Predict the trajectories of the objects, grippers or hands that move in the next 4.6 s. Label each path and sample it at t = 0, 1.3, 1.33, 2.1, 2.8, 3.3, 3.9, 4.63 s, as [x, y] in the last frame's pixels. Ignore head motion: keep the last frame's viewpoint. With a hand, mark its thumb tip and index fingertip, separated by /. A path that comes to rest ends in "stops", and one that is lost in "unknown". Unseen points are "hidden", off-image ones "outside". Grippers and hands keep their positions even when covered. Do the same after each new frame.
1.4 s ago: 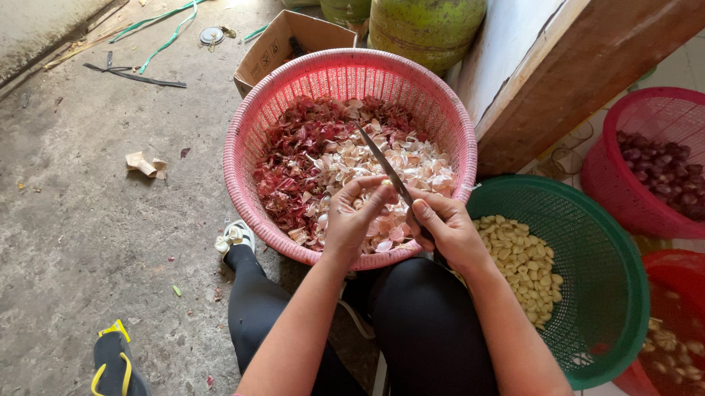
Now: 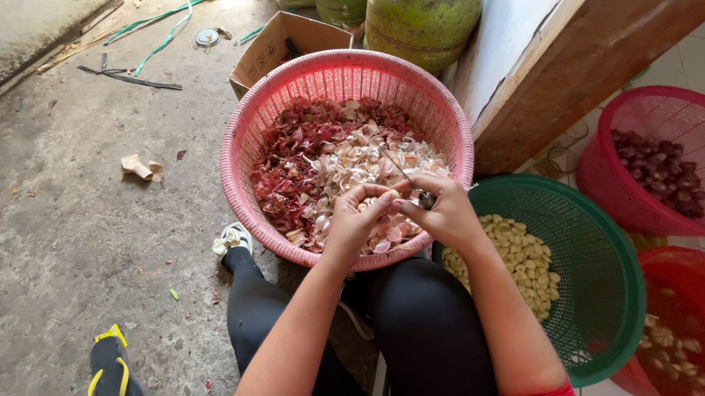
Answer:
kitchen knife with dark handle: [414, 185] [389, 197] [389, 197] [387, 198] [431, 175] [391, 193] [395, 185] [415, 182]
garlic clove: hidden hidden hidden [388, 205] [400, 201] [389, 191] [386, 185] [373, 182]
handful of garlic cloves: [365, 206] [358, 202] [358, 202] [365, 206] [367, 206] [361, 200] [359, 200] [346, 196]
left hand: [387, 193]/[391, 193] [382, 197]/[383, 187] [383, 198]/[383, 186] [390, 205]/[387, 185] [394, 209]/[398, 193] [389, 198]/[385, 183] [386, 194]/[385, 179] [369, 185]/[373, 172]
right hand: [395, 206]/[394, 190] [405, 216]/[394, 184] [404, 217]/[394, 183] [397, 214]/[391, 196] [442, 184]/[427, 177] [403, 209]/[391, 181] [412, 202]/[396, 183] [423, 191]/[407, 176]

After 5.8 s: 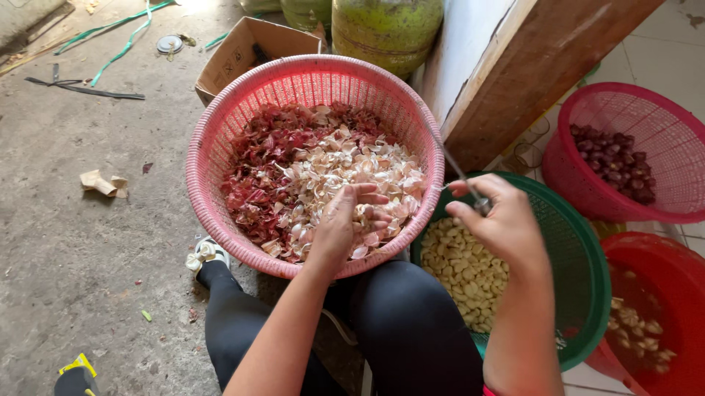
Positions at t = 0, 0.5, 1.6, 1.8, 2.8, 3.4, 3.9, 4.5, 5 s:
kitchen knife with dark handle: [463, 178] [369, 207] [401, 171] [388, 198] [354, 202] [372, 193] [400, 170] [357, 199] [370, 188]
garlic clove: hidden hidden [358, 196] [376, 199] hidden [360, 196] [369, 201] [355, 193] [354, 190]
handful of garlic cloves: [362, 215] [354, 224] [344, 216] [343, 214] [328, 210] [333, 209] [336, 211] [330, 206] [320, 206]
left hand: [350, 189]/[375, 190] [352, 198]/[368, 193] [345, 199]/[346, 183] [364, 204]/[369, 191] [350, 199]/[353, 195] [349, 196]/[356, 190] [361, 209]/[363, 189] [354, 199]/[354, 184] [344, 193]/[350, 178]
right hand: [445, 211]/[451, 190] [364, 234]/[366, 212] [376, 207]/[378, 192] [369, 214]/[365, 189] [367, 218]/[360, 188] [389, 206]/[377, 207] [406, 180]/[393, 174] [369, 215]/[355, 182] [385, 203]/[367, 188]

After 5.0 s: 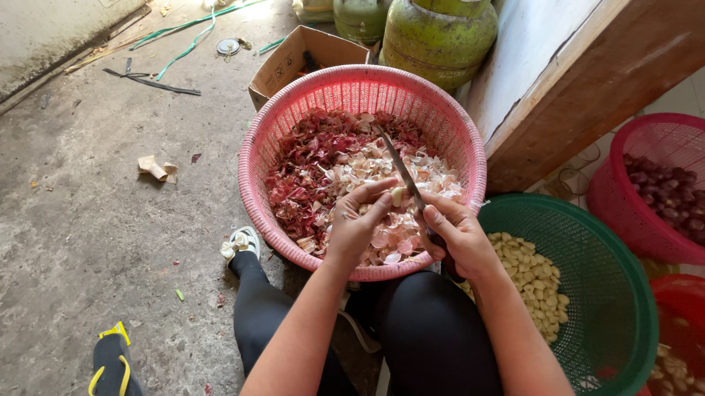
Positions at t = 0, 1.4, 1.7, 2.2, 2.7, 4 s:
kitchen knife with dark handle: [415, 196] [428, 192] [512, 196] [418, 204] [406, 207] [439, 197]
garlic clove: [399, 196] [411, 207] [491, 221] hidden hidden hidden
handful of garlic cloves: [365, 208] [378, 216] [377, 215] [376, 213] stops
left hand: [390, 198]/[396, 184] [402, 205]/[403, 210] [390, 211]/[407, 204] [399, 204]/[399, 193] [395, 205]/[392, 201] [402, 205]/[405, 192]
right hand: [429, 211]/[411, 195] [410, 215]/[413, 206] [492, 219]/[496, 192] [436, 221]/[418, 195] [417, 224]/[410, 191] [443, 196]/[431, 179]

